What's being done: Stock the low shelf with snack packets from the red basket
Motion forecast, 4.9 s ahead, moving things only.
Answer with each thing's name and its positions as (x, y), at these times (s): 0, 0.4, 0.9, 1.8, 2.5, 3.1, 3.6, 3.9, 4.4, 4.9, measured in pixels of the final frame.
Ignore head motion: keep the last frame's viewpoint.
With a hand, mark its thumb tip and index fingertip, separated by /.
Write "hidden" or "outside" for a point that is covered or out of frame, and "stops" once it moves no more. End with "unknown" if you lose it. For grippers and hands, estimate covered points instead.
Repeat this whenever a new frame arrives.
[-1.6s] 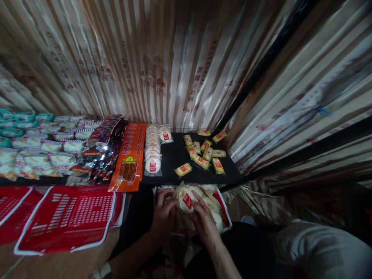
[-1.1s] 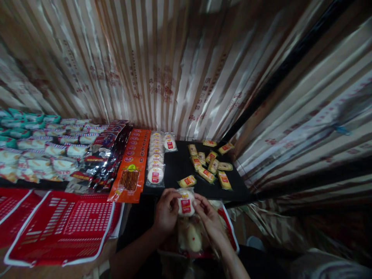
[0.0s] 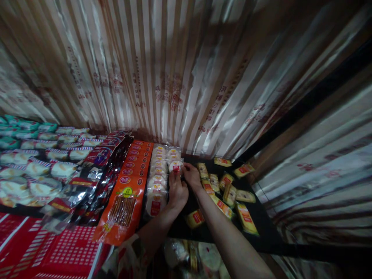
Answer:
round white rice cracker packet: hidden hidden hidden hidden hidden hidden outside (181, 273) (187, 201) (178, 177)
left hand: (181, 183)/(180, 171) (180, 183)/(178, 171) (181, 182)/(179, 170) (189, 204)/(191, 189) outside/(171, 259) (164, 261)/(162, 258) (164, 274)/(164, 264) (177, 262)/(179, 249) (187, 221)/(183, 199) (186, 191)/(182, 181)
right hand: (183, 166)/(181, 165) (181, 166)/(181, 161) (180, 165)/(182, 161) (194, 178)/(192, 171) (185, 259)/(182, 243) outside/(157, 268) (177, 277)/(177, 258) (190, 273)/(189, 260) (193, 201)/(195, 199) (184, 180)/(184, 179)

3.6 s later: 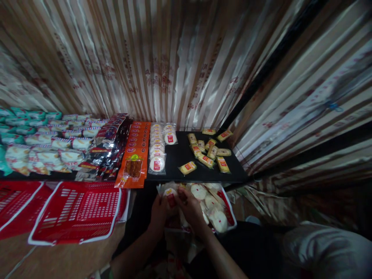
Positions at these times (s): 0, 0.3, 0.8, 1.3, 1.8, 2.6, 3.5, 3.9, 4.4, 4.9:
round white rice cracker packet: (170, 198) (178, 186) (181, 155) (175, 146) (172, 143) stops
round white rice cracker packet: hidden hidden hidden hidden hidden hidden hidden hidden (192, 196) (186, 192)
left hand: (168, 193)/(168, 193) (176, 182)/(177, 180) (182, 166)/(179, 155) (181, 152)/(178, 146) (178, 148)/(175, 144) (188, 170)/(192, 165) (185, 208)/(187, 204) (183, 206)/(185, 198) (183, 198)/(185, 192) (183, 189)/(182, 187)
right hand: (177, 197)/(177, 190) (184, 187)/(184, 185) (185, 153)/(187, 154) (180, 146)/(180, 146) (178, 144)/(178, 143) (191, 169)/(190, 164) (191, 218)/(188, 207) (188, 212)/(184, 201) (196, 197)/(194, 191) (193, 189)/(191, 177)

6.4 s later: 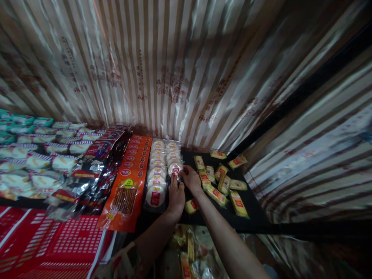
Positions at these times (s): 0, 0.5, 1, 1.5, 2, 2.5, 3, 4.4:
round white rice cracker packet: hidden hidden hidden (209, 277) (193, 252) (167, 257) (155, 210) (155, 191)
left hand: (180, 184)/(176, 175) (201, 225)/(208, 224) unknown
right hand: (182, 172)/(181, 168) (232, 226)/(230, 217) outside/(223, 271) (209, 278)/(208, 254) (194, 258)/(194, 252) (172, 261)/(168, 238) (162, 214)/(162, 210) (166, 202)/(168, 191)

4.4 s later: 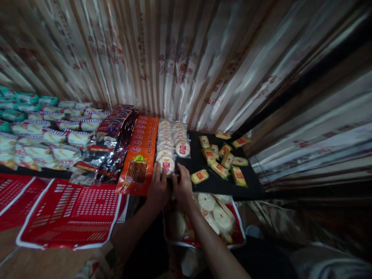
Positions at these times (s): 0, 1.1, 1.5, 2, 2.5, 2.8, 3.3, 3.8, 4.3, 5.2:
round white rice cracker packet: hidden (177, 215) (185, 211) (192, 193) (187, 158) (184, 156) stops
left hand: (166, 180)/(167, 169) (178, 218)/(180, 210) (186, 210)/(188, 206) (190, 182)/(189, 176) (191, 172)/(189, 161) (191, 169)/(187, 160) (190, 169)/(185, 159) (189, 174)/(192, 167) (185, 217)/(187, 202) (180, 212)/(186, 203)
right hand: (176, 173)/(177, 165) (185, 219)/(181, 208) (192, 211)/(191, 197) (200, 193)/(197, 188) (191, 156)/(192, 156) (189, 156)/(190, 154) (188, 154)/(190, 149) (195, 156)/(196, 150) (205, 207)/(201, 204) (193, 208)/(186, 198)

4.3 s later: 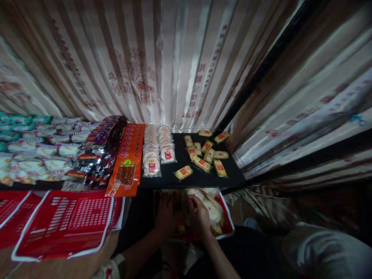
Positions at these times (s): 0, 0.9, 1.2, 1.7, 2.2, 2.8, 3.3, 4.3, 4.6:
round white rice cracker packet: hidden hidden hidden (172, 196) (177, 190) (170, 161) stops
left hand: (172, 212)/(174, 198) (169, 208)/(174, 200) (172, 209)/(176, 202) (164, 197)/(167, 198) (175, 201)/(177, 202) (171, 186)/(172, 185) (170, 179)/(171, 176) (172, 180)/(175, 173) (174, 190)/(179, 183)
right hand: (190, 200)/(187, 198) (180, 202)/(174, 194) (187, 202)/(182, 198) (183, 201)/(186, 190) (187, 192)/(186, 191) (176, 162)/(176, 159) (176, 161)/(175, 159) (179, 167)/(180, 162) (186, 178)/(181, 173)

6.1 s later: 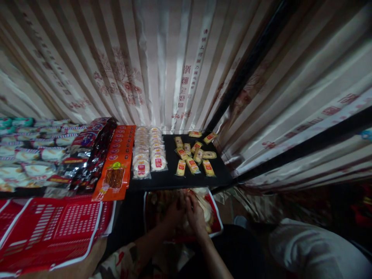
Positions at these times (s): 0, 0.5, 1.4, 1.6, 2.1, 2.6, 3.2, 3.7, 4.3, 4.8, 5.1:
round white rice cracker packet: hidden (178, 205) (165, 191) (161, 188) (160, 172) (158, 169) (159, 167) (157, 163) stops
left hand: (188, 206)/(185, 200) (174, 203)/(177, 204) (160, 202)/(164, 200) (158, 198)/(160, 196) (160, 189)/(160, 189) (156, 187)/(161, 179) (157, 186)/(162, 178) (158, 181)/(162, 173) (159, 190)/(166, 190) (177, 220)/(184, 217) (171, 213)/(175, 200)
right hand: (188, 199)/(185, 194) (185, 203)/(186, 198) (166, 199)/(170, 193) (164, 193)/(169, 184) (163, 171)/(166, 170) (164, 168)/(165, 166) (162, 170)/(164, 161) (162, 166)/(162, 156) (170, 182)/(167, 171) (206, 199)/(209, 193) unknown

